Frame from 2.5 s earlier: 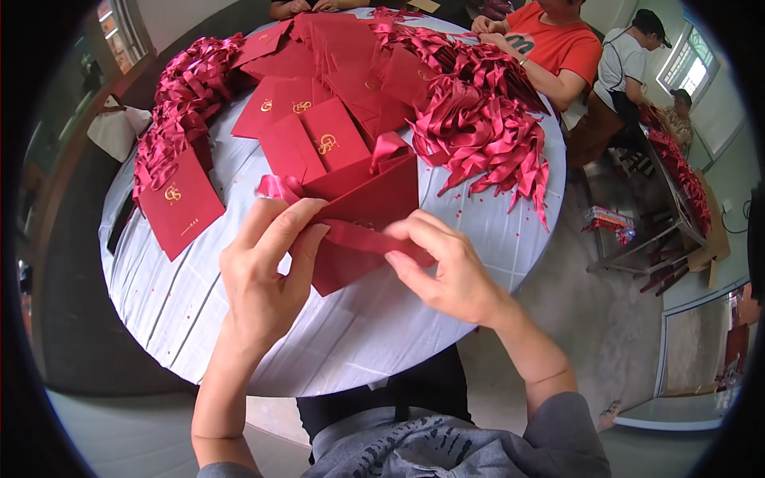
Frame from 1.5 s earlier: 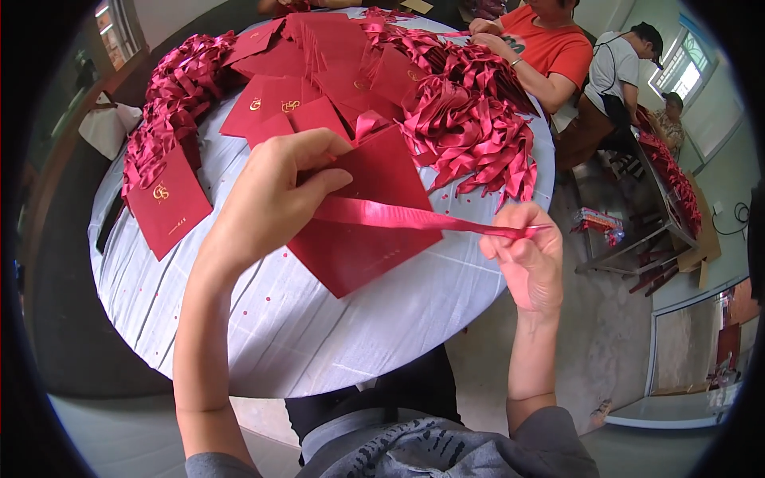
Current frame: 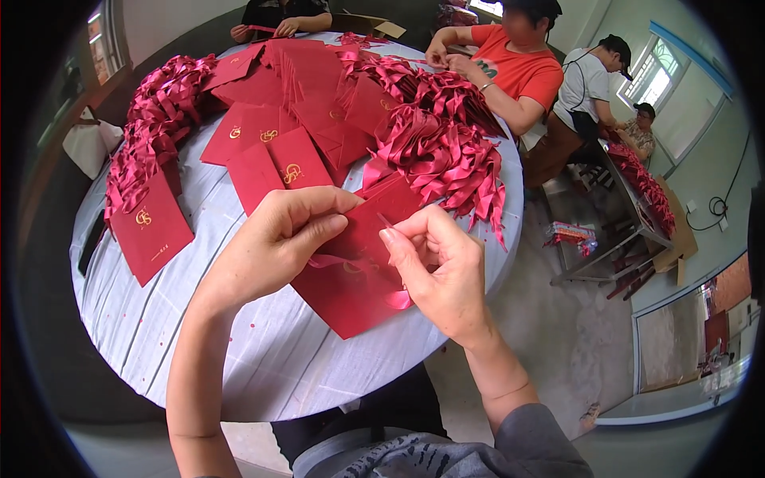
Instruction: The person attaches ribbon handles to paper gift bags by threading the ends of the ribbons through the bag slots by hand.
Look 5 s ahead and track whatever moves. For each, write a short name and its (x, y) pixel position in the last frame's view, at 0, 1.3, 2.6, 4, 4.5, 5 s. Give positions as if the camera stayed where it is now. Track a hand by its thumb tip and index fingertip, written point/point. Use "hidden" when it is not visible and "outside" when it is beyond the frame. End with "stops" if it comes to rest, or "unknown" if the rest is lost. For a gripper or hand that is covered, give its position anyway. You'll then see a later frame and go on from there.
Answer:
red paper gift bag: (356, 265) (306, 285) (344, 272) (335, 264) (350, 268) (352, 264)
red satin ribbon: (377, 281) (318, 272) (339, 280) (322, 253) (324, 261) (342, 216)
left hand: (337, 222)/(356, 212) (304, 240)/(321, 220) (312, 253)/(306, 226) (301, 236)/(313, 222) (341, 269)/(330, 242) (341, 265)/(331, 255)
right hand: (387, 234)/(401, 241) (350, 243)/(358, 240) (328, 237)/(340, 230) (393, 153)/(389, 162) (346, 222)/(359, 217) (348, 205)/(355, 208)

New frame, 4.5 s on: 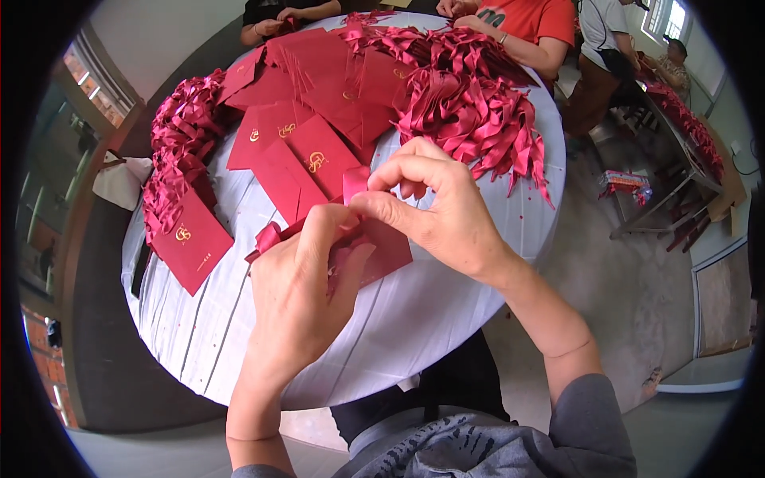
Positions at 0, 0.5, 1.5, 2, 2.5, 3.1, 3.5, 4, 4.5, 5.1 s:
red paper gift bag: (373, 249) (373, 244) (371, 241) (374, 238) (376, 246) (374, 239) (378, 243) (358, 245) (344, 262) (374, 275)
red satin ribbon: (344, 245) (356, 196) (359, 185) (361, 181) (357, 185) (370, 196) (369, 198) (365, 161) (339, 229) (355, 232)
left hand: (365, 250)/(346, 225) (364, 247)/(349, 238) (374, 259)/(361, 253) (374, 257)/(361, 250) (371, 251)/(354, 250) (376, 255)/(358, 257) (374, 257)/(358, 257) (355, 220)/(342, 208) (299, 253)/(312, 243) (332, 248)/(317, 204)
right hand: (359, 202)/(375, 194) (361, 184)/(370, 186) (348, 163)/(342, 110) (341, 147)/(342, 99) (346, 166)/(328, 156) (349, 103)/(341, 121) (356, 73)/(333, 114) (357, 162)/(344, 182) (357, 162)/(347, 186) (381, 152)/(387, 130)

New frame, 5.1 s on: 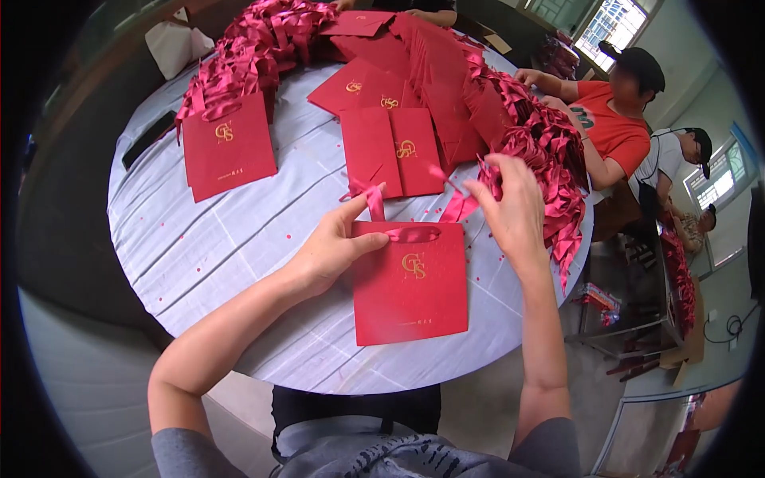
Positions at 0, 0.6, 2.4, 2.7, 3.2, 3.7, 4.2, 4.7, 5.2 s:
red paper gift bag: (411, 282) (405, 286) (426, 261) (403, 274) (400, 277) (367, 283) (391, 264) (432, 269) (412, 210)
red satin ribbon: (412, 234) (402, 244) (374, 216) (361, 218) (351, 221) (363, 231) (330, 203) (351, 199) (360, 170)
left hand: (387, 239)/(387, 189) (392, 243)/(396, 213) (341, 192)/(354, 199) (330, 201)/(327, 211) (315, 183)/(322, 194) (297, 153)/(313, 159) (290, 173)/(297, 171) (323, 196)/(335, 188) (326, 163)/(327, 155)
right hand: (473, 180)/(488, 165) (380, 215)/(388, 211) (400, 188)/(390, 197) (386, 195)/(388, 200) (379, 198)/(383, 200) (390, 208)/(395, 214) (371, 188)/(363, 187) (399, 170)/(399, 183) (459, 158)/(448, 162)

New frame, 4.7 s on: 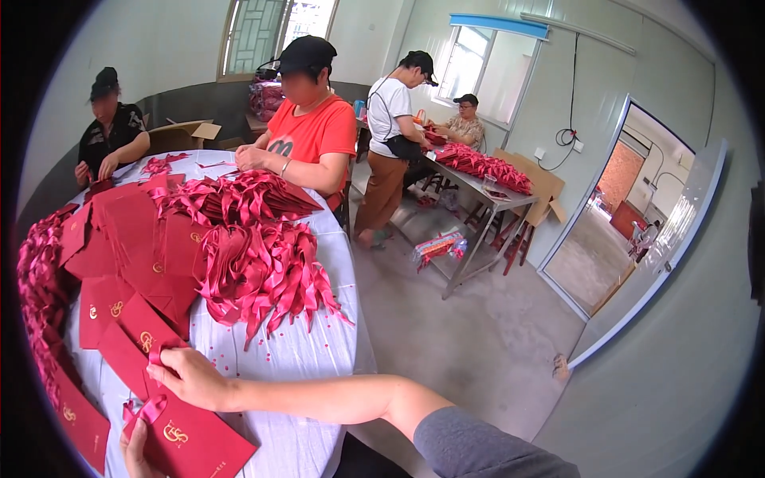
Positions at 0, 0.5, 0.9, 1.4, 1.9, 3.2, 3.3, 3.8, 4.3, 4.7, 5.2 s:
red paper gift bag: (194, 442) (152, 430) hidden hidden hidden hidden hidden hidden hidden hidden hidden
red satin ribbon: (152, 409) (134, 388) hidden hidden hidden hidden hidden hidden hidden hidden hidden
red paper gift bag: (137, 341) (137, 341) (137, 341) (137, 341) (147, 365) (140, 403) (141, 401) (132, 385) (148, 394) (141, 390) (148, 393)
red satin ribbon: hidden hidden hidden hidden hidden hidden hidden hidden (254, 310) (254, 375) (269, 387)
left hand: (139, 420)/(142, 406) (115, 402)/(113, 393) unknown
right hand: (152, 365)/(164, 370) (177, 313)/(177, 322) (160, 348)/(157, 360) (182, 348)/(174, 337) (180, 355)/(180, 337) (152, 387)/(147, 379) (152, 388)/(148, 380) (236, 276)/(235, 266) (245, 305)/(250, 300) (263, 406)/(259, 392) (255, 363)/(244, 359)

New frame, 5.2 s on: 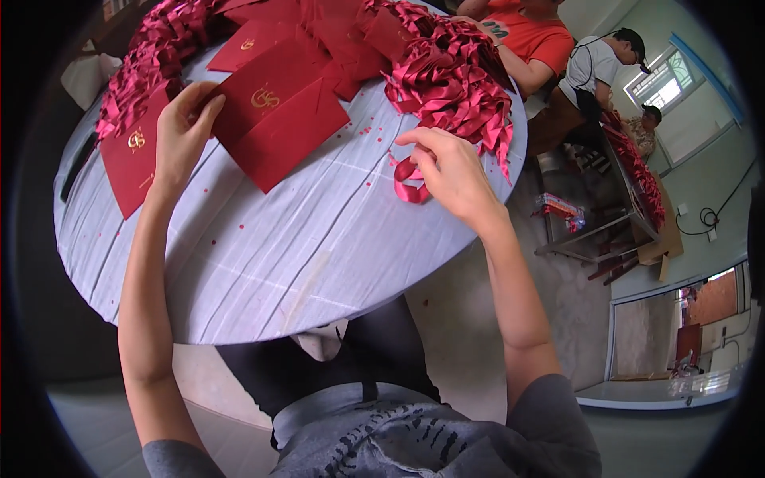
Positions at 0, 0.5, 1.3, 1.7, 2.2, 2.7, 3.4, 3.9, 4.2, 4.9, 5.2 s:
red paper gift bag: (277, 115) (303, 109) (291, 117) (326, 155) (378, 223) (379, 237) (332, 219) (323, 180) (298, 186) (325, 181) (315, 181)
red satin ribbon: (410, 182) (429, 187) (281, 291) (363, 347) (422, 239) (389, 247) (338, 237) (338, 208) (369, 307) (349, 241) (340, 239)
left hand: (220, 96)/(222, 93) (248, 91)/(247, 81) (236, 109)/(239, 91) (258, 127)/(267, 108) (300, 200)/(319, 181) (295, 210)/(315, 197) (275, 209)/(281, 179) (269, 194)/(291, 160) (285, 187)/(304, 148) (287, 181)/(293, 162) (292, 179)/(294, 147)
right hand: (417, 151)/(406, 143) (425, 175)/(438, 175) (210, 333)/(215, 327) (377, 266)/(377, 236) (376, 208)/(377, 195) (344, 217)/(357, 214) (309, 211)/(322, 211) (302, 182)/(316, 164) (325, 177)/(336, 159) (309, 155)/(313, 155) (308, 142)/(311, 145)

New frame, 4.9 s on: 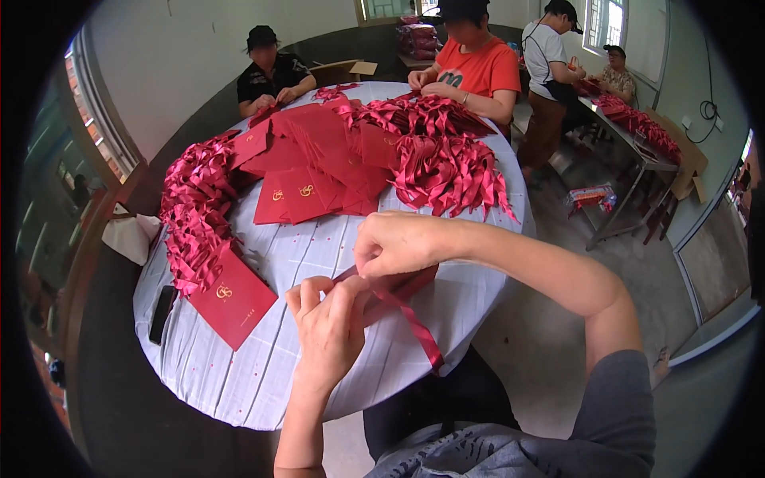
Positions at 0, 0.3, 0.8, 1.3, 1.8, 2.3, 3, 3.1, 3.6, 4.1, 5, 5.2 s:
red paper gift bag: (385, 290) (379, 293) (390, 285) (391, 280) (388, 272) (396, 274) (411, 266) (410, 264) (378, 278) (381, 283) (394, 268) (397, 266)
red satin ribbon: (412, 320) (407, 321) (387, 310) (378, 295) (387, 306) (426, 305) (450, 286) (448, 283) (393, 297) (398, 295) (427, 269) (427, 275)
left hand: (361, 297)/(361, 287) (364, 295)/(359, 279) (363, 298)/(368, 280) (368, 296)/(371, 277) (358, 295)/(359, 279) (365, 290)/(360, 284) (399, 274)/(399, 263) (398, 272)/(396, 263) (357, 250)/(358, 242) (364, 252)/(372, 246) (383, 267)/(387, 248) (384, 268)/(389, 249)
right hand: (369, 279)/(370, 275) (364, 270)/(366, 269) (325, 247)/(333, 243) (290, 204)/(299, 209) (399, 320)/(400, 311) (480, 314)/(474, 312) (522, 270)/(516, 265) (528, 258)/(516, 253) (402, 258)/(400, 262) (392, 260)/(400, 269) (408, 258)/(419, 265) (408, 263)/(417, 266)

